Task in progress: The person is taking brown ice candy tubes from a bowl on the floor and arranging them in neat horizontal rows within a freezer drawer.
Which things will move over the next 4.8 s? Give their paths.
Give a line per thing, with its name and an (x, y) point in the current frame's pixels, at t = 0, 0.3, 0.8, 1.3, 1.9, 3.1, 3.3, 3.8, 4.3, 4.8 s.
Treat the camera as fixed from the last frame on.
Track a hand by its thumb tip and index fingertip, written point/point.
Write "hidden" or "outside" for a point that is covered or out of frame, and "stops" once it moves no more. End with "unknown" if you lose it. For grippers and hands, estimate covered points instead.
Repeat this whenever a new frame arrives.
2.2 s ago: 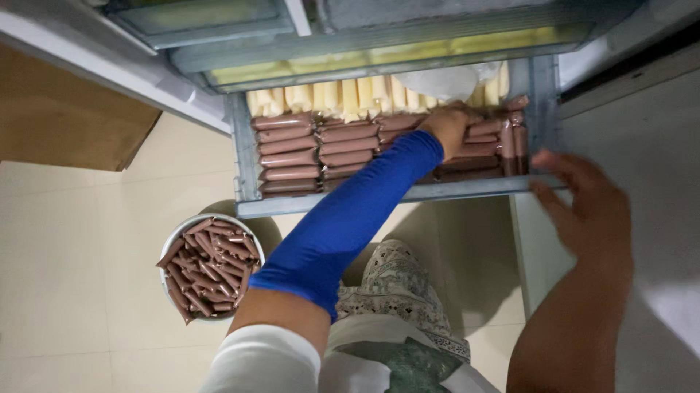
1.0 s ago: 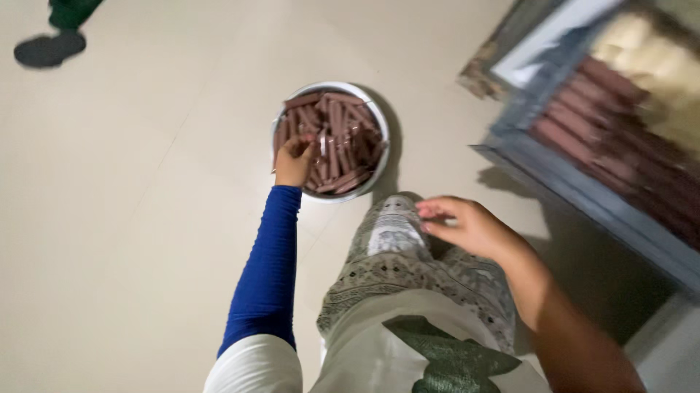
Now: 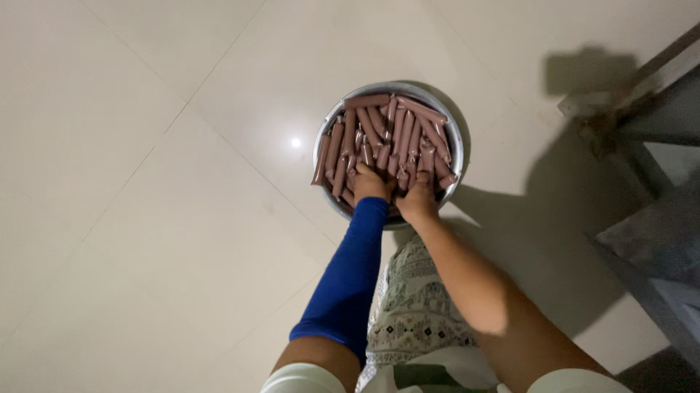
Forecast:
bunch of brown ice candy tubes: (424, 169) (422, 168) (430, 191) (534, 328) outside outside outside hidden hidden hidden
bunch of brown ice candy tubes: (370, 162) (369, 161) (377, 177) (356, 184) (344, 230) (451, 282) (558, 356) outside (585, 269) (555, 261)
left hand: (397, 180)/(364, 169) (397, 182)/(365, 169) (392, 183)/(366, 172) (368, 188)/(363, 179) (352, 243)/(341, 200) (441, 314)/(458, 266) (541, 389)/(596, 322) outside (604, 306)/(597, 263) (568, 302)/(564, 260)
right hand: (395, 195)/(420, 167) (398, 187)/(415, 173) (420, 187)/(430, 179) (529, 343)/(528, 285) outside outside outside outside outside outside

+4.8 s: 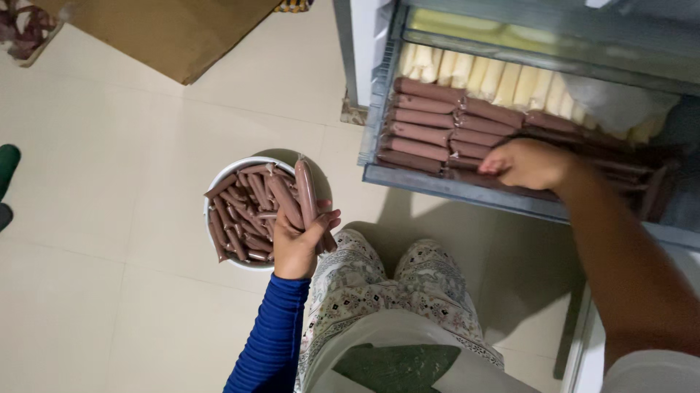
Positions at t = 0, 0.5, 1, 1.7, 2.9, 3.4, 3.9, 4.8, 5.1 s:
bunch of brown ice candy tubes: (300, 201) (329, 197) (466, 138) (371, 171) (381, 168) (396, 173) (440, 117) hidden hidden
brown ice candy tube: hidden hidden hidden hidden hidden hidden hidden (486, 123) (481, 157)
left hand: (325, 218)/(313, 197) (356, 220)/(328, 173) (489, 183)/(465, 143) (380, 165)/(383, 161) (386, 166)/(387, 156) (405, 176)/(407, 159) (453, 143)/(453, 127) (465, 166)/(447, 112) (316, 181)/(300, 154)
right hand: (497, 183)/(478, 171) (476, 173)/(464, 169) (480, 159)/(474, 143) (479, 180)/(469, 168) (607, 152)/(613, 137) (603, 153)/(613, 134) (486, 162)/(488, 138) (478, 150)/(471, 125) (495, 169)/(480, 144)

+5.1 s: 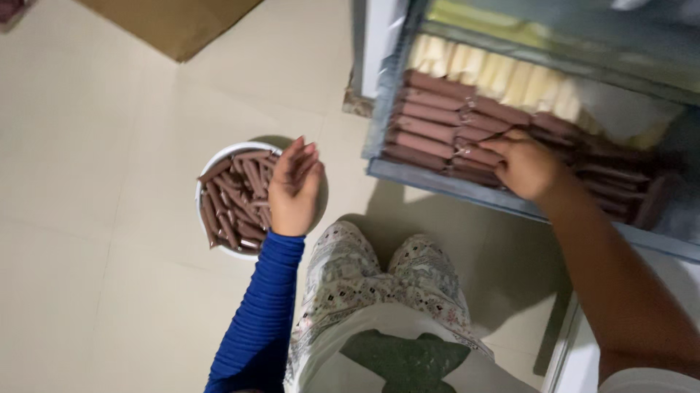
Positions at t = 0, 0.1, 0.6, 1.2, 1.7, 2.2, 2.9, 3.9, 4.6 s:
bunch of brown ice candy tubes: hidden hidden hidden (322, 197) (313, 189) (306, 193) (405, 198) (499, 118) (490, 112)
bunch of brown ice candy tubes: hidden hidden hidden hidden (288, 221) (296, 219) (282, 228) (294, 244) (295, 245)
left hand: (317, 172)/(302, 144) (291, 189)/(283, 172) (268, 224)/(259, 220) (297, 199)/(291, 212) (304, 226)/(289, 214) (313, 234)/(304, 220) (294, 239)/(284, 233) (309, 248)/(302, 233) (309, 250)/(304, 234)
right hand: (498, 168)/(484, 141) (501, 169)/(491, 144) (447, 162)/(450, 135) (315, 207)/(320, 201) (310, 187)/(315, 179) (300, 205)/(313, 182) (386, 214)/(375, 208) (502, 143)/(497, 112) (501, 125)/(487, 101)

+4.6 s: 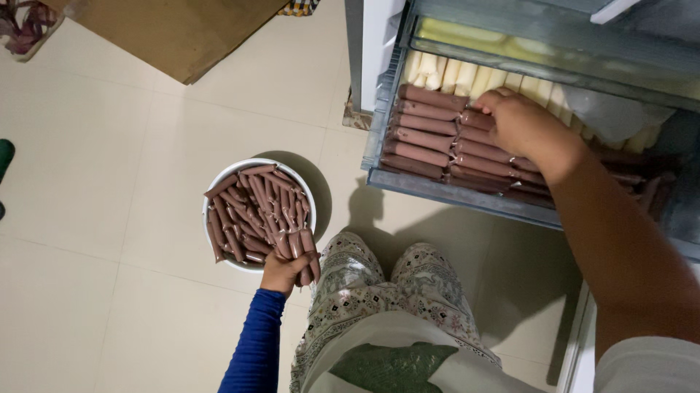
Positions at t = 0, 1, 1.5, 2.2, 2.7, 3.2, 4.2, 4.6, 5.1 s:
bunch of brown ice candy tubes: (297, 253) (443, 161) (444, 160) (442, 148) hidden hidden hidden hidden hidden
bunch of brown ice candy tubes: hidden hidden hidden hidden hidden hidden (304, 195) (305, 205) (313, 230)
bunch of brown ice candy tubes: hidden hidden hidden hidden hidden hidden (245, 217) (250, 234) (276, 229)
left hand: (311, 257)/(306, 242) (432, 139)/(431, 120) (442, 159)/(429, 139) (438, 142)/(452, 113) (239, 199)/(235, 197) (251, 219)/(222, 224) (260, 217)/(242, 220) (261, 236)/(253, 236) (291, 231)/(292, 224)
right hand: (493, 131)/(478, 108) (471, 170)/(471, 150) (463, 166)/(462, 148) (454, 159)/(451, 146) (349, 197)/(343, 184) (301, 194)/(309, 178) (288, 196)/(302, 192) (297, 208)/(300, 205) (305, 242)/(301, 219)

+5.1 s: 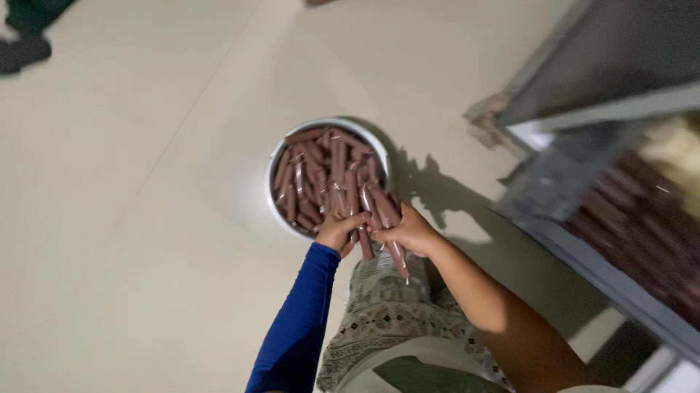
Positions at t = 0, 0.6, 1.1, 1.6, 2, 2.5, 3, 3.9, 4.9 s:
bunch of brown ice candy tubes: (386, 224) (656, 215) (641, 236) (607, 251) (638, 248) (611, 256) (622, 255) hidden hidden
bunch of brown ice candy tubes: (348, 207) (405, 229) (413, 232) (430, 238) (426, 237) (427, 237) (431, 240) outside outside
left hand: (365, 217)/(366, 209) (412, 237)/(416, 221) (422, 244)/(419, 232) (435, 253)/(433, 235) (432, 250)/(431, 238) (434, 250)/(431, 235) (439, 251)/(436, 240) outside outside
right hand: (376, 234)/(375, 206) (645, 249)/(650, 209) (648, 274)/(653, 247) (629, 282)/(627, 247) (643, 276)/(664, 239) (630, 283)/(623, 263) (640, 277)/(642, 250) outside (698, 282)/outside

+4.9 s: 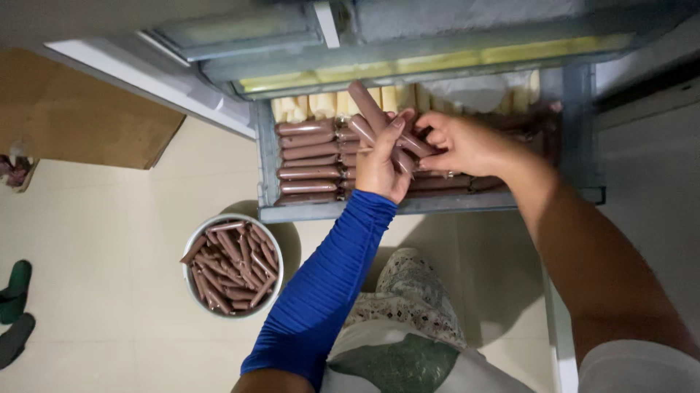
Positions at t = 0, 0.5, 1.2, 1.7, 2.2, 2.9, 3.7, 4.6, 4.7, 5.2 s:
bunch of brown ice candy tubes: (377, 129) (341, 140) (377, 148) (368, 159) hidden hidden hidden hidden hidden hidden
brown ice candy tube: (416, 143) (432, 140) (428, 140) hidden hidden hidden hidden hidden hidden hidden
left hand: (396, 123)/(387, 106) (366, 136)/(355, 119) (398, 149)/(390, 143) (372, 166)/(369, 148) (401, 164)/(388, 135) (332, 210)/(324, 177) (266, 243)/(262, 222) (250, 289)/(240, 291) (244, 289)/(224, 296) (246, 262)/(215, 275)
right hand: (425, 164)/(419, 132) (440, 142)/(434, 131) (434, 131)/(431, 119) (429, 135)/(425, 117) (498, 165)/(489, 145) (508, 167)/(499, 156) (506, 183)/(503, 168) (295, 276)/(300, 261) (299, 266)/(306, 251) (264, 251)/(270, 243)

